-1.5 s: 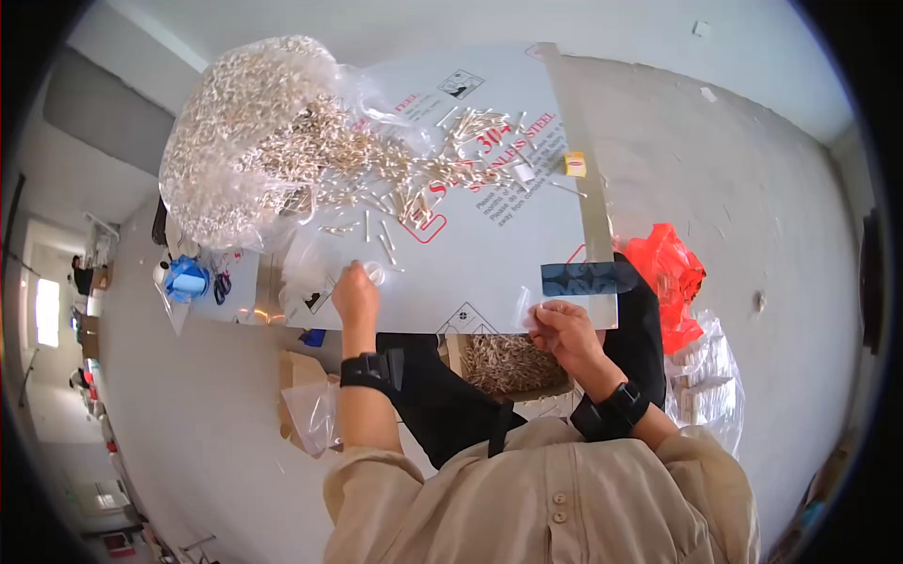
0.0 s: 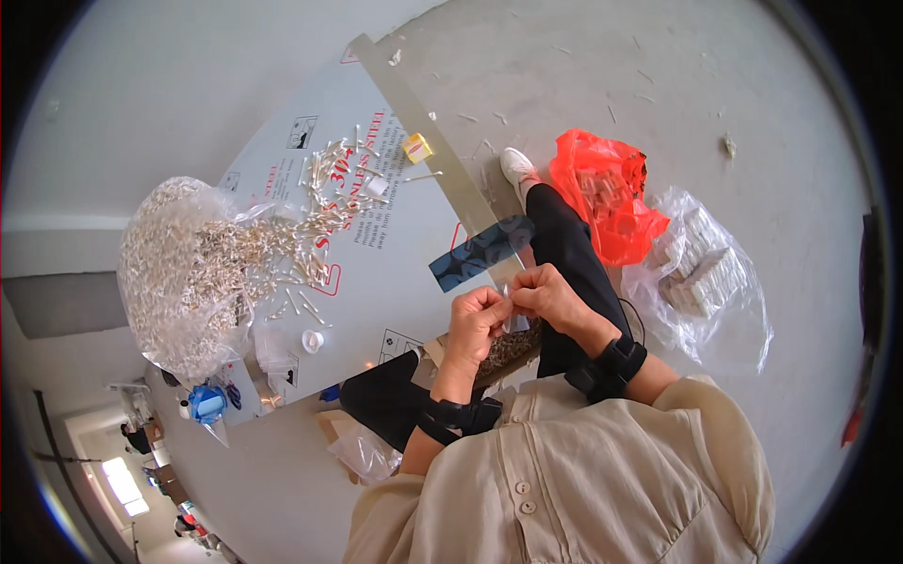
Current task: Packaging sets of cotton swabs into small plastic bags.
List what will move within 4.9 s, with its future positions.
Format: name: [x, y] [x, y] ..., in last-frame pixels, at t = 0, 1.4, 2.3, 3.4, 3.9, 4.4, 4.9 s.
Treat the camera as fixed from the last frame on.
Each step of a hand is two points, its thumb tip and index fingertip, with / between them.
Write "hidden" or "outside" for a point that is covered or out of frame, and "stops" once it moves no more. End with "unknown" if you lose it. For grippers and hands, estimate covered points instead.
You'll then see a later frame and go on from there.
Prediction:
small clear plastic bag: [506, 298] [531, 234] [517, 234] stops
bunch of cotton swabs: hidden hidden hidden hidden [389, 260] [425, 274] [421, 284]
left hand: [510, 298]/[503, 309] [523, 209]/[522, 202] [488, 227]/[485, 228] [330, 272]/[325, 274] [386, 273]/[381, 274] [421, 283]/[414, 281] [397, 258]/[388, 259]
right hand: [509, 299]/[512, 307] [536, 222]/[532, 232] [500, 266]/[510, 268] [473, 286]/[485, 286] [445, 283]/[441, 273] [437, 243]/[443, 242] [444, 280]/[434, 272]

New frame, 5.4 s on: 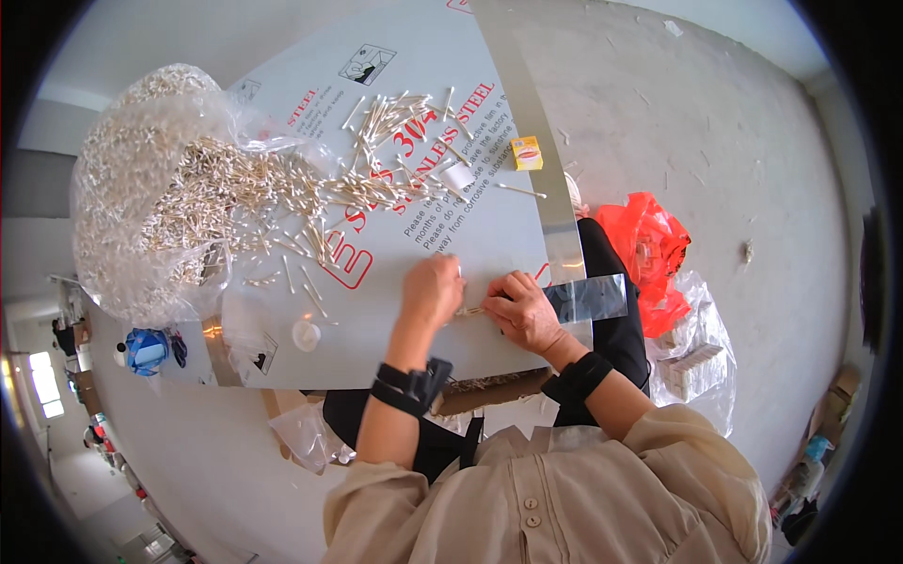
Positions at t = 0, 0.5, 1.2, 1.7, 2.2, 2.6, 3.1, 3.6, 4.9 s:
bunch of cotton swabs: [473, 310] [463, 311] [466, 306] [464, 304] [459, 299] [456, 299] [478, 293] [489, 277] [470, 294]
left hand: [457, 285]/[448, 279] [403, 208]/[402, 198] [402, 252]/[389, 251] [429, 251]/[425, 245] [420, 298]/[426, 290] [408, 261]/[403, 253] [471, 287]/[471, 278] [491, 295]/[471, 247] [454, 313]/[427, 287]
right hand: [492, 313]/[488, 308] [490, 318]/[489, 304] [485, 316]/[492, 290] [485, 316]/[491, 293] [476, 314]/[471, 277] [478, 316]/[472, 289] [491, 315]/[488, 304] [519, 288]/[520, 274] [502, 331]/[499, 320]

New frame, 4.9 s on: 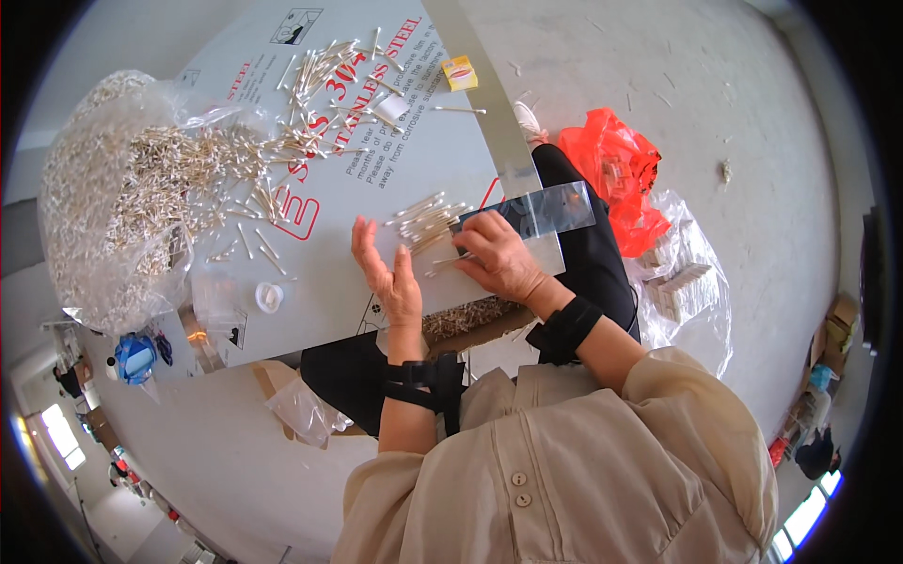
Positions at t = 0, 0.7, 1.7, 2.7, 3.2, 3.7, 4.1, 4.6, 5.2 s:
bunch of cotton swabs: [427, 223] [447, 229] [458, 237] stops
left hand: [412, 244]/[382, 222] [412, 228]/[402, 198] [431, 222]/[431, 216] [438, 232]/[434, 217] [437, 231]/[415, 199] [451, 244]/[431, 218] [467, 259]/[464, 254] [466, 265]/[463, 263] [443, 255]/[443, 253]
right hand: [467, 257]/[461, 246] [471, 202]/[463, 182] [481, 195]/[474, 184] [460, 211]/[459, 210] [476, 219]/[470, 193] [475, 213]/[468, 206] [503, 248]/[504, 242] [501, 277]/[501, 269] [489, 271]/[488, 259]

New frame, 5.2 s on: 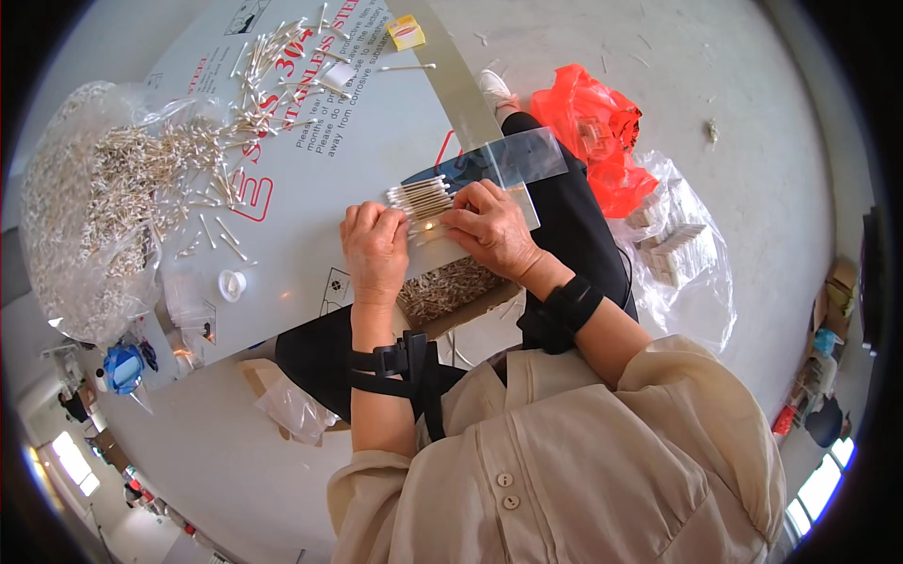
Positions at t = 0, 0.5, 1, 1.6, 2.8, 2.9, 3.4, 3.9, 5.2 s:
left hand: [404, 225]/[402, 221] [393, 256]/[387, 250] [461, 247]/[427, 189] [389, 201]/[349, 170] [409, 189]/[409, 181] [408, 188]/[410, 182] [406, 189]/[408, 184] [409, 189]/[410, 184] [402, 180]/[401, 173]
right hand: [454, 236]/[450, 222] [451, 227]/[452, 221] [470, 192]/[466, 178] [452, 161]/[444, 135] [446, 162]/[448, 160] [446, 161]/[448, 159] [444, 160]/[446, 158] [440, 164]/[441, 160] [437, 162]/[434, 152]

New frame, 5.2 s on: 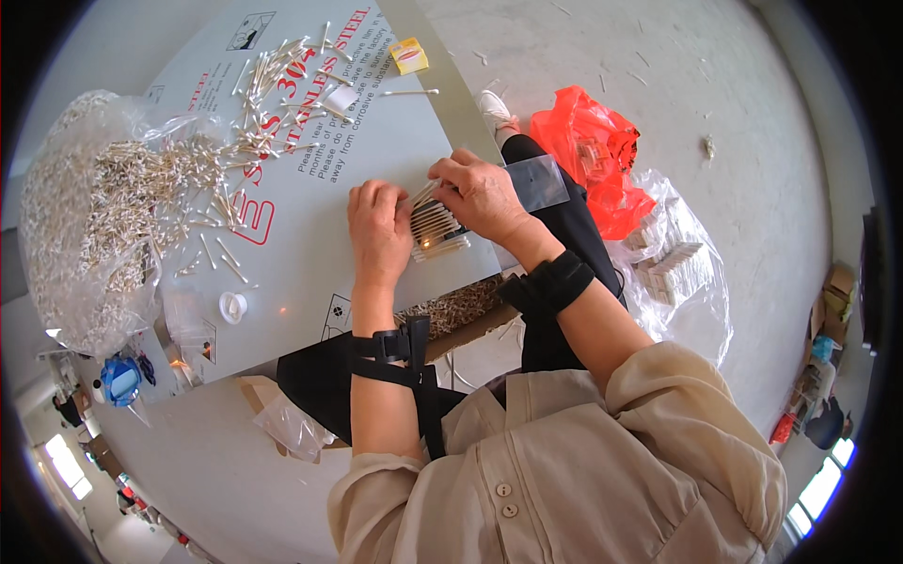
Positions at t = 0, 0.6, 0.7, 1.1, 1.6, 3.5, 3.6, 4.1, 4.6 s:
left hand: [404, 206]/[404, 199] [401, 213]/[400, 213] [401, 213]/[400, 213] [400, 211]/[398, 210] [399, 208]/[390, 188] [392, 212]/[377, 183] [391, 213]/[379, 182] [463, 236]/[420, 188] unknown
right hand: [440, 188]/[437, 179] [437, 197]/[439, 190] [436, 196]/[438, 189] [434, 188]/[433, 180] [437, 189]/[434, 178] [469, 181]/[459, 155] [467, 180]/[456, 154] [487, 175]/[474, 156] [489, 225]/[485, 218]

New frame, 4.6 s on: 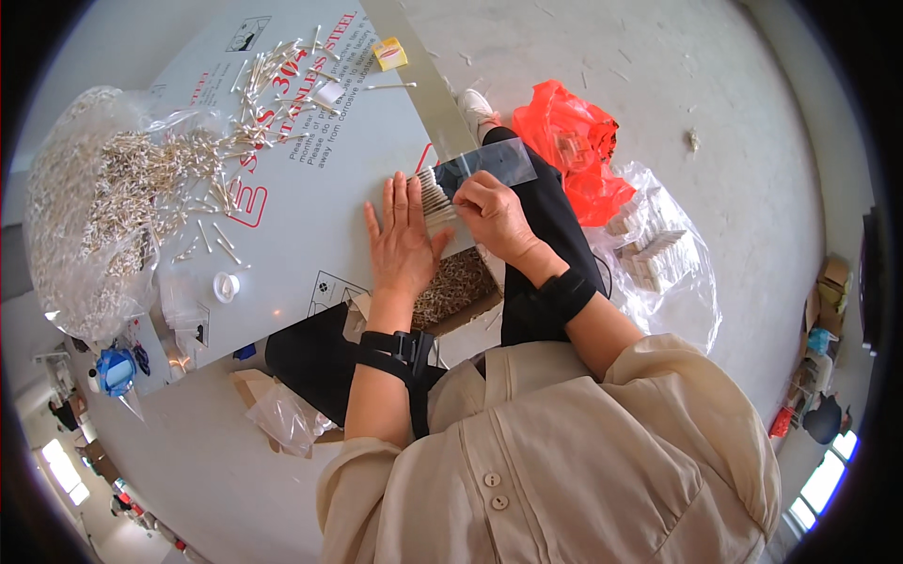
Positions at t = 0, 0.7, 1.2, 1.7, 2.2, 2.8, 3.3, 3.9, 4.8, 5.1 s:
right hand: [464, 206]/[460, 199] [459, 214]/[456, 205] [454, 209]/[453, 199] [453, 204]/[445, 188] [451, 204]/[444, 189] [447, 197]/[442, 182] [446, 190]/[438, 178] [412, 147]/[413, 144] [454, 206]/[435, 173] [468, 205]/[457, 186]

